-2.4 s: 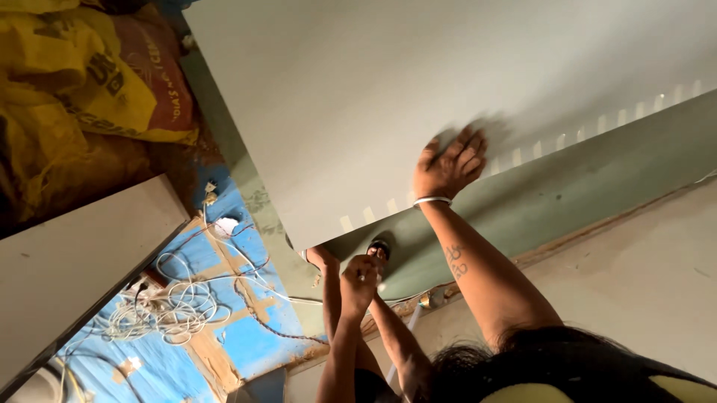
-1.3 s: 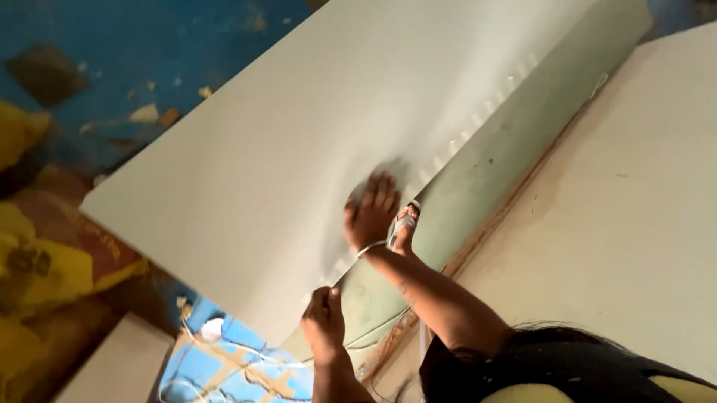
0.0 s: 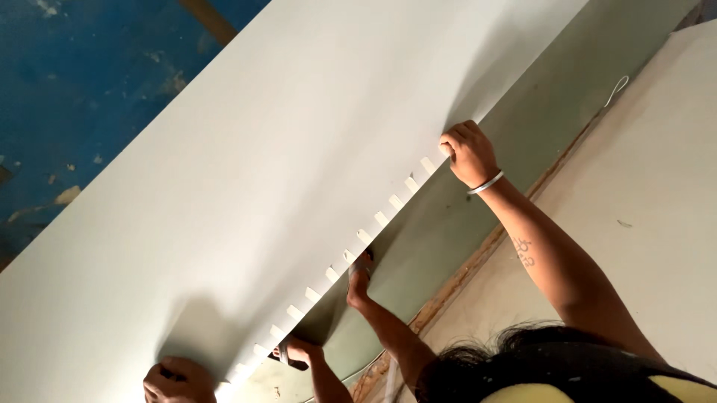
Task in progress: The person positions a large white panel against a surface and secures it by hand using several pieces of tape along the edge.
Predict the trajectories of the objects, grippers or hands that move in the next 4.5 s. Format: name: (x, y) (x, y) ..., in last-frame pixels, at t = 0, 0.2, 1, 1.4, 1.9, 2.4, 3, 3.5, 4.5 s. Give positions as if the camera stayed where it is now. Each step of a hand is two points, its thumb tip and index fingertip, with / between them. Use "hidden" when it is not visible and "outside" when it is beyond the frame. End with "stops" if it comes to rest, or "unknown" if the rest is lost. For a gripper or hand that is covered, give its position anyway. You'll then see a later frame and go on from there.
masking tape strip: (411, 184) (411, 184) (411, 184) (411, 184) (411, 184) (411, 184) (413, 185) (421, 198) hidden
masking tape strip: (444, 149) (445, 149) (447, 150) (444, 160) (452, 161) hidden hidden hidden hidden
crumpled wad of masking tape: hidden hidden hidden hidden hidden hidden (423, 224) (429, 228) (420, 261)
left hand: (163, 363)/(170, 372) (164, 361)/(171, 372) (171, 359)/(176, 370) (206, 347)/(212, 356) (452, 196)/(447, 196) (425, 185)/(419, 179) (420, 226)/(421, 219) (426, 201)/(428, 207) (422, 262)/(413, 253)
right hand: (448, 143)/(446, 145) (451, 143)/(448, 146) (454, 147)/(456, 144) (453, 166)/(452, 162) (456, 168)/(461, 163) (449, 163)/(450, 156) (414, 178)/(418, 177) (430, 194)/(428, 190) (432, 153)/(432, 150)

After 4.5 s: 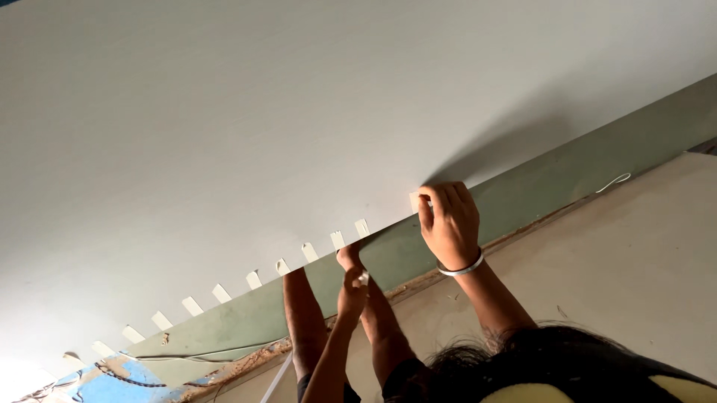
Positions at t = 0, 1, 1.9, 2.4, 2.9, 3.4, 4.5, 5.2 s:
masking tape strip: (362, 227) (362, 227) (362, 227) (372, 216) (361, 224) (354, 225) hidden hidden
crumpled wad of masking tape: (361, 280) (394, 251) (359, 256) (344, 258) (343, 268) (341, 272) hidden (345, 269)
left hand: (362, 282)/(358, 269) (399, 227)/(399, 232) (375, 224)/(371, 223) (346, 261)/(348, 257) (339, 261)/(344, 256) (335, 252)/(346, 253) (359, 228)/(355, 222) (342, 253)/(345, 252)
right hand: (422, 197)/(424, 194) (421, 193)/(426, 192) (409, 224)/(410, 220) (377, 215)/(379, 215) (366, 221)/(370, 215) (360, 221)/(361, 221) (343, 230)/(345, 222) (347, 227)/(348, 228)

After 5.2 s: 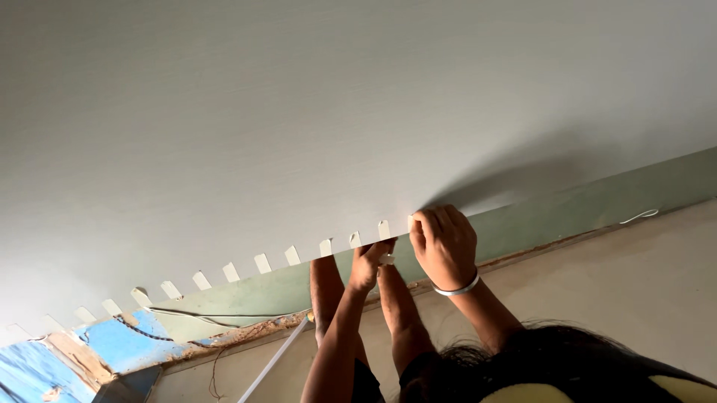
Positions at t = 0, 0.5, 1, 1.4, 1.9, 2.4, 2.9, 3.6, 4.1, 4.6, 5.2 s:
crumpled wad of masking tape: (387, 259) hidden hidden hidden hidden hidden (361, 263) (351, 256) (341, 261) (331, 265) (330, 265)
left hand: (386, 242)/(389, 242) (404, 231)/(407, 229) (376, 234)/(378, 239) (378, 252)/(382, 241) (385, 240)/(391, 247) (382, 248)/(381, 245) (359, 250)/(369, 249) (366, 258)/(360, 245) (363, 230)/(357, 222) (343, 267)/(342, 267) (341, 251)/(349, 248)
right hand: (417, 217)/(419, 219) (416, 240)/(418, 234) (386, 224)/(384, 222) (381, 222)/(383, 217) (384, 262)/(385, 256) (355, 243)/(351, 236) (358, 267)/(360, 260) (364, 231)/(364, 224) (317, 257)/(319, 249) (313, 251)/(314, 252) (311, 269)/(314, 267)

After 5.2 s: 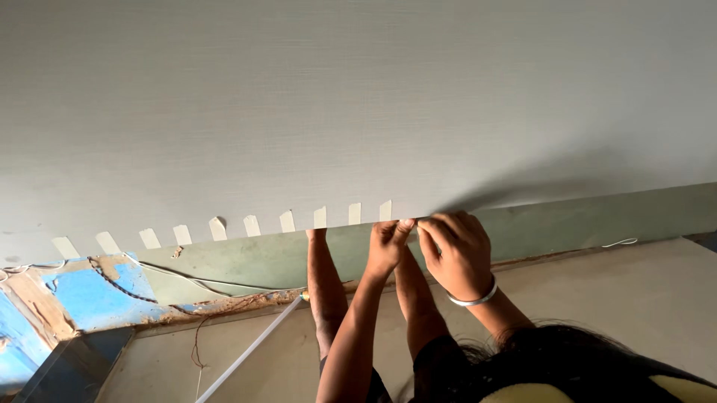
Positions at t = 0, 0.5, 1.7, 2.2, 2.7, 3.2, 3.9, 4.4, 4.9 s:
masking tape strip: (385, 210) (385, 214) (395, 228) hidden hidden hidden hidden hidden hidden
crumpled wad of masking tape: (385, 237) (381, 238) (389, 252) (358, 257) (330, 262) (360, 249) (336, 244) (325, 252) (315, 255)
left hand: (412, 221)/(416, 220) (381, 231)/(383, 229) (396, 228)/(401, 235) (363, 240)/(363, 230) (340, 241)/(346, 244) (364, 225)/(373, 234) (334, 242)/(336, 230) (326, 250)/(331, 239) (341, 225)/(342, 218)
right hand: (418, 226)/(422, 224) (391, 213)/(391, 209) (389, 239)/(394, 236) (362, 211)/(364, 206) (358, 211)/(360, 207) (359, 244)/(359, 236) (324, 219)/(324, 216) (322, 217)/(326, 217) (307, 237)/(309, 227)

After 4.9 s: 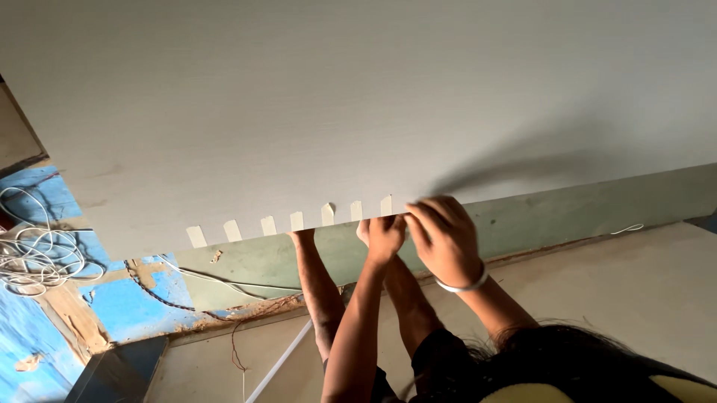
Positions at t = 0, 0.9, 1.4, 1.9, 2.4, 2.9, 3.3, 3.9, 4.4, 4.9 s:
masking tape strip: (327, 214) (327, 214) (327, 214) (327, 214) (327, 214) (327, 214) (343, 215) hidden hidden hidden
crumpled wad of masking tape: (387, 240) (369, 246) (391, 243) (372, 229) (362, 244) (359, 244) (356, 245) (344, 244) (334, 244) (322, 241)
left hand: (401, 213)/(400, 207) (369, 231)/(376, 223) (392, 219)/(397, 218) (374, 232)/(376, 237) (362, 246)/(369, 229) (371, 221)/(377, 220) (355, 246)/(365, 240) (356, 222)/(358, 219) (334, 238)/(339, 233) (338, 249)/(345, 237)
right hand: (408, 215)/(411, 205) (392, 197)/(395, 196) (395, 226)/(398, 221) (373, 205)/(371, 202) (369, 204)/(374, 204) (361, 219)/(364, 212) (345, 213)/(352, 215) (324, 232)/(325, 225) (314, 229)/(319, 227) (330, 238)/(333, 237)

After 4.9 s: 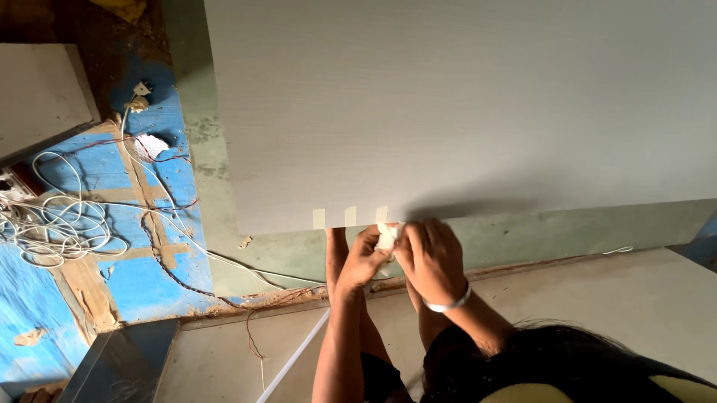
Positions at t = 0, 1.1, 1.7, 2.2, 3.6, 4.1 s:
masking tape strip: (318, 218) (318, 218) (318, 218) (318, 218) (305, 235) (322, 226)
crumpled wad of masking tape: (387, 236) (367, 248) (365, 244) (365, 241) (335, 257) (328, 226)
left hand: (395, 245)/(399, 234) (370, 248)/(378, 237) (380, 215)/(375, 206) (367, 243)/(366, 232) (336, 257)/(339, 241) (334, 226)/(340, 217)
right hand: (406, 234)/(409, 233) (395, 206)/(399, 206) (365, 214)/(367, 206) (361, 214)/(362, 210) (328, 216)/(330, 218) (341, 252)/(334, 242)

